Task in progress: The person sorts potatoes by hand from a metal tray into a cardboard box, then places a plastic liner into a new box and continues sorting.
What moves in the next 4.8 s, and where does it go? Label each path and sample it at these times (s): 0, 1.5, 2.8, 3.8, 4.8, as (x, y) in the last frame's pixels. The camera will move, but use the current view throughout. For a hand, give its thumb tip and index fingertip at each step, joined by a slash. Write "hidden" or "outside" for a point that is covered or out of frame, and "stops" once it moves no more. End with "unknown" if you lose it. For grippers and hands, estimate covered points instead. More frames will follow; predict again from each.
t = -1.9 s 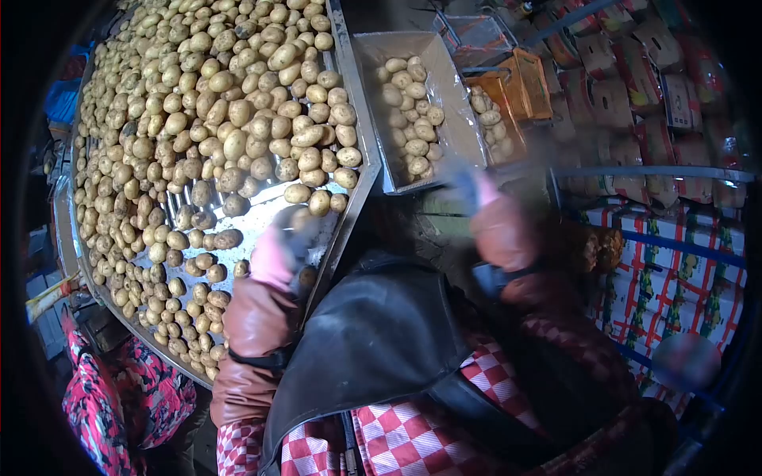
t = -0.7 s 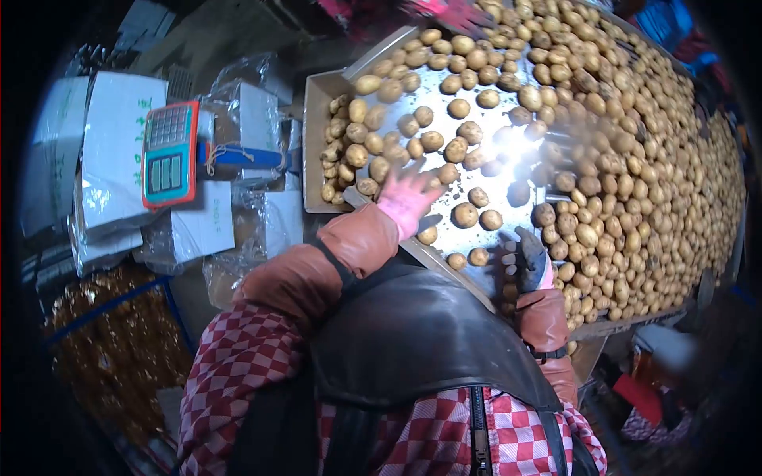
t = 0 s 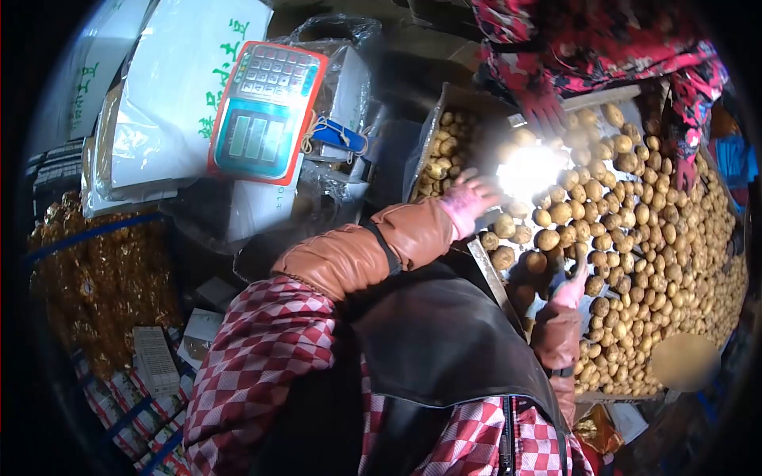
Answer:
cardboard box of potatoes: (446, 149) (450, 168) (439, 150) (439, 150) (438, 169)
oblong yellow potato: hidden hidden (411, 199) (355, 149) (490, 293)
left hand: (495, 214)/(507, 201) (407, 170)/(401, 167) (405, 218)/(412, 191) (338, 158)/(350, 152) (396, 161)/(384, 154)
right hand: (558, 258)/(575, 247) (473, 281)/(485, 280) (405, 201)/(417, 190) (359, 172)/(363, 129) (495, 298)/(493, 287)

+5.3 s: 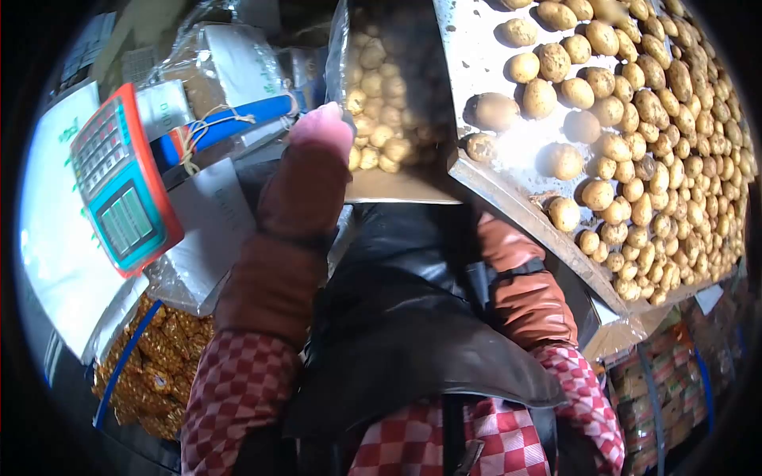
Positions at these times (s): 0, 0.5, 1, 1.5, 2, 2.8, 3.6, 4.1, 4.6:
cardboard box of potatoes: (393, 105) (379, 97) (392, 90) (386, 82) (377, 82) (363, 88) (366, 49) stops
blemished potato: hidden hidden hidden hidden hidden hidden (364, 139) (487, 194) (630, 218)
oval yellow potato: hidden hidden hidden hidden hidden hidden (425, 265) (495, 244) (606, 248)
left hand: (340, 122)/(340, 116) (322, 133)/(317, 126) (390, 139)/(403, 108) (389, 80)/(391, 67) (369, 158)/(367, 142) (316, 134)/(312, 129) (379, 150)/(373, 128) (485, 128)/(511, 151) (622, 222)/(620, 187)
right hand: (455, 220)/(471, 218) (508, 278)/(506, 261) (537, 260)/(525, 251) (562, 201)/(548, 206) (496, 190)/(505, 183) (446, 172)/(459, 168) (417, 246)/(403, 229) (526, 208)/(501, 153) (641, 263)/(641, 209)

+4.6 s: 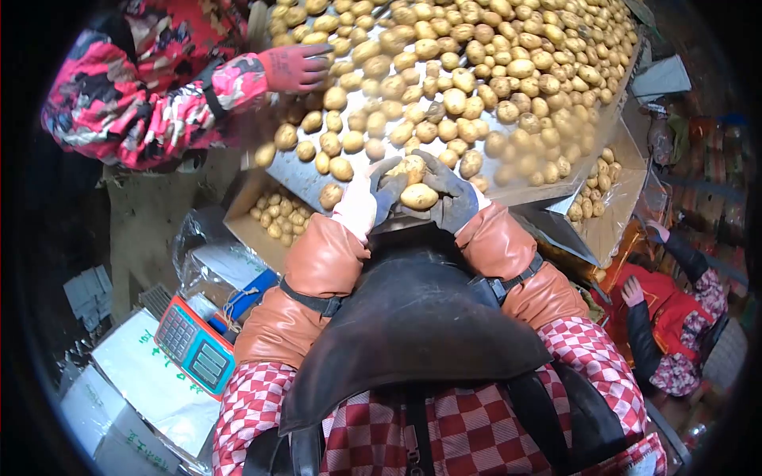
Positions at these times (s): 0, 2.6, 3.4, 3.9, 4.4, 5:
pair of potatoes: hidden hidden hidden (533, 154) (548, 127) (553, 115)
left hand: (404, 177)/(399, 161) (407, 144)/(406, 134) (451, 137)/(452, 113) (474, 157)/(464, 136) (456, 161)/(460, 144) (449, 136)/(439, 127)
right hand: (437, 177)/(418, 153) (568, 72)/(557, 67) (513, 173)/(510, 163) (539, 159)/(531, 150) (582, 115)/(553, 104) (575, 111)/(552, 87)

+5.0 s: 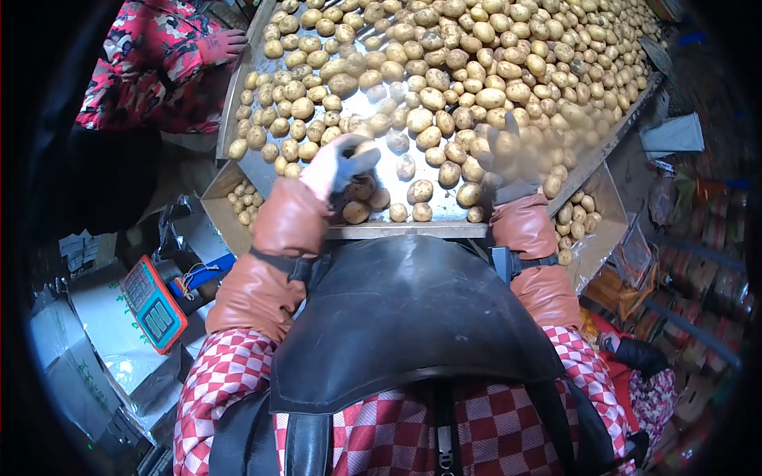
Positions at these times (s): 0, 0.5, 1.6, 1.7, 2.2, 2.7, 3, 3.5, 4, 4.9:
pair of potatoes: hidden (281, 208) (251, 217) (249, 217) hidden hidden hidden hidden hidden hidden
pair of potatoes: (502, 149) hidden (268, 207) (266, 207) hidden hidden hidden hidden hidden hidden
handful of potatoes: hidden hidden hidden hidden (420, 128) (388, 171) (420, 164) (429, 156) (419, 130) (436, 126)
left hand: (380, 158)/(378, 147) (281, 197)/(283, 169) (218, 218)/(222, 213) (224, 204)/(224, 198) (332, 200)/(325, 157) (352, 149)/(365, 126) (348, 134)/(354, 116) (353, 130)/(357, 114) (363, 115)/(364, 102) (380, 113)/(383, 104)
right hand: (528, 147)/(510, 119) (449, 151)/(444, 147) (267, 199)/(272, 200) (267, 197)/(275, 184) (434, 141)/(435, 126) (398, 143)/(378, 150) (431, 140)/(406, 145) (439, 119)/(404, 142) (407, 140)/(395, 125) (475, 95)/(428, 95)

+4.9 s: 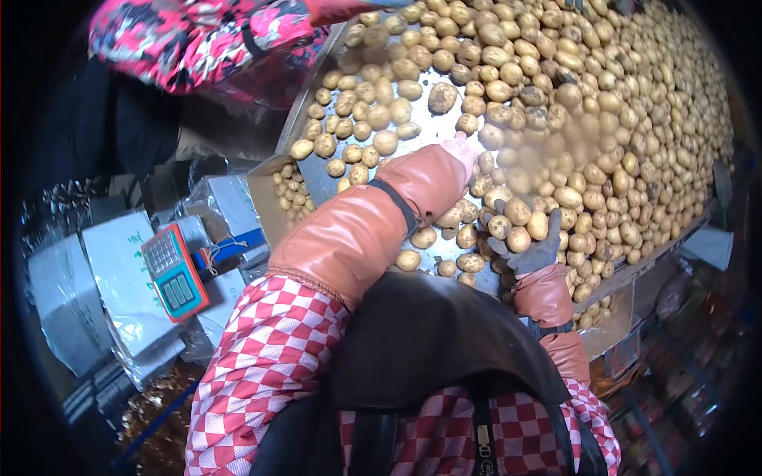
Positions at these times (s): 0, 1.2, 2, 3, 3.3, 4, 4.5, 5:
small yellow potato: hidden hidden (346, 137) (420, 185) (481, 215) (492, 223) (442, 208) (279, 206)
left hand: (466, 173)/(470, 162) (360, 141)/(373, 107) (360, 151)/(351, 125) (422, 193)/(417, 167) (421, 187)/(439, 161) (453, 148)/(473, 129) (449, 225)/(469, 187) (302, 216)/(289, 199)
right hand: (563, 210)/(522, 190) (469, 207)/(446, 205) (470, 204)/(449, 200) (481, 196)/(457, 185) (487, 192)/(469, 190) (485, 220)/(482, 194) (456, 191)/(459, 158) (369, 227)/(370, 188)

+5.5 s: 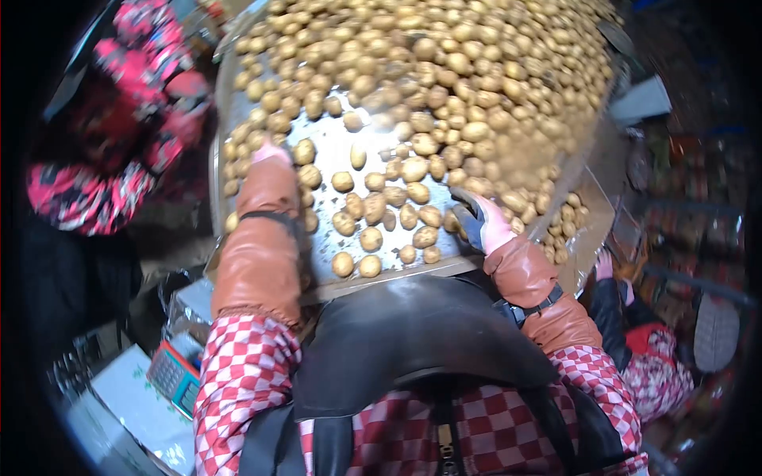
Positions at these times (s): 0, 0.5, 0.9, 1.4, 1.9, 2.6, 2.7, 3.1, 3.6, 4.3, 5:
handful of potatoes: hidden hidden hidden (364, 128) (394, 146) (372, 159) (374, 160) (353, 218) (297, 284) (271, 318) hidden
round yellow potato: hidden hidden hidden hidden hidden (439, 62) (430, 85) (365, 187) (306, 253) (253, 288) (454, 181)
left hand: (283, 147)/(272, 133) (291, 141)/(272, 131) (411, 225)/(407, 199) (379, 133)/(362, 122) (379, 120)/(411, 123) (372, 153)/(388, 140) (355, 136)/(393, 132) (338, 193)/(362, 176) (255, 269)/(288, 232) (260, 313)/(268, 291) (333, 215)/(330, 202)
right hand: (459, 209)/(457, 192) (447, 196)/(437, 177) (389, 149)/(388, 115) (474, 119)/(475, 107) (433, 98)/(426, 89) (446, 74)/(435, 54) (433, 96)/(422, 77) (372, 189)/(358, 167) (311, 267)/(291, 233) (270, 297)/(260, 270) (443, 197)/(453, 164)

